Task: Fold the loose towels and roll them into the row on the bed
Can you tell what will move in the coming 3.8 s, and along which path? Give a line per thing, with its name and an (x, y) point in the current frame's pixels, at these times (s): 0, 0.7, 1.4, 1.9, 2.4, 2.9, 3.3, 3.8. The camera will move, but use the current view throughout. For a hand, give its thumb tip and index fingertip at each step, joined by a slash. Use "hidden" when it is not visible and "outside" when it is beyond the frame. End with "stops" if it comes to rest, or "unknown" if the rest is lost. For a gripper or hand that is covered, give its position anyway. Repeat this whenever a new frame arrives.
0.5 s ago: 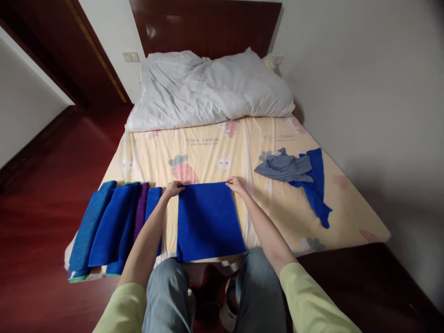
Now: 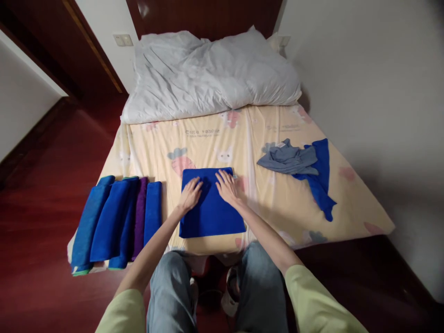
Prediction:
square royal blue towel: (210, 203) (207, 208) (207, 208) (207, 208) (209, 206) (211, 212) (212, 216) (213, 217)
left hand: (199, 190)/(202, 182) (182, 251)/(188, 238) (178, 278)/(183, 263) (180, 265)/(183, 250) (180, 237)/(189, 225) (178, 246)/(188, 234) (179, 246)/(185, 239) (178, 243)/(182, 237)
right hand: (219, 183)/(216, 173) (243, 242)/(236, 234) (243, 253)/(236, 240) (243, 244)/(238, 229) (239, 234)/(229, 224) (249, 237)/(239, 232) (251, 239)/(241, 235) (247, 236)/(242, 232)

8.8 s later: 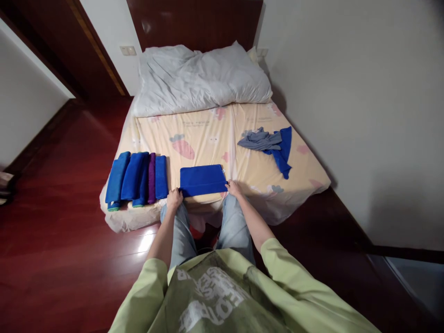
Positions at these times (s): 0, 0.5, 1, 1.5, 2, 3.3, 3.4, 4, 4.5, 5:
left hand: (181, 191)/(179, 191) (181, 191)/(179, 191) (183, 193)/(186, 187) (182, 196)/(186, 185) (178, 192)/(181, 186) (179, 189)/(178, 186) (180, 189)/(178, 186) (182, 193)/(185, 185) (181, 193)/(185, 183) (179, 188)/(180, 183)

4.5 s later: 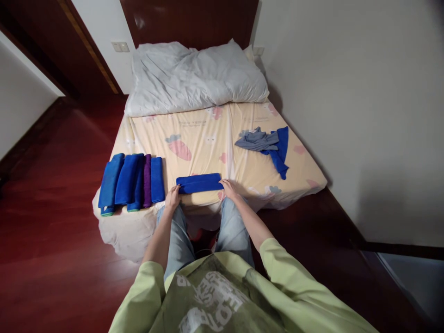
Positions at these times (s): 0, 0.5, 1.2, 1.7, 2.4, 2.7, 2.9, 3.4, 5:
square royal blue towel: (199, 183) (199, 184) (199, 186) (200, 187) (204, 187) (195, 181) (175, 181) (155, 184) (144, 177)
left hand: (178, 195)/(182, 185) (176, 190)/(177, 185) (176, 187)/(174, 184) (178, 190)/(182, 185) (181, 191)/(185, 187) (171, 201)/(177, 196) (159, 208)/(165, 202) (147, 206)/(148, 198) unknown
right hand: (224, 188)/(217, 183) (223, 185)/(220, 183) (221, 185)/(221, 181) (220, 186)/(217, 186) (221, 189)/(215, 186) (207, 168)/(201, 166) (179, 160)/(173, 161) (146, 161)/(144, 163) unknown

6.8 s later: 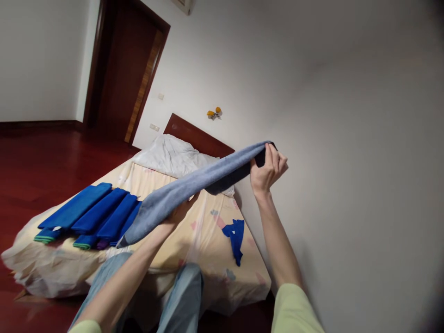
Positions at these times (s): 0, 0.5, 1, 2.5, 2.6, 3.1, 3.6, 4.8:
long grey towel: (198, 183) (208, 201) (217, 212) (202, 238) (207, 235) (201, 220) (203, 206) (183, 243)
left hand: (186, 198)/(189, 190) (172, 199)/(180, 192) (166, 206)/(173, 198) unknown
right hand: (256, 156)/(265, 143) (267, 165)/(265, 162) (274, 180)/(275, 181) (270, 246)/(273, 246) (270, 246)/(271, 246) (252, 222)/(253, 223) (243, 236)/(241, 236) (224, 239)/(223, 236)

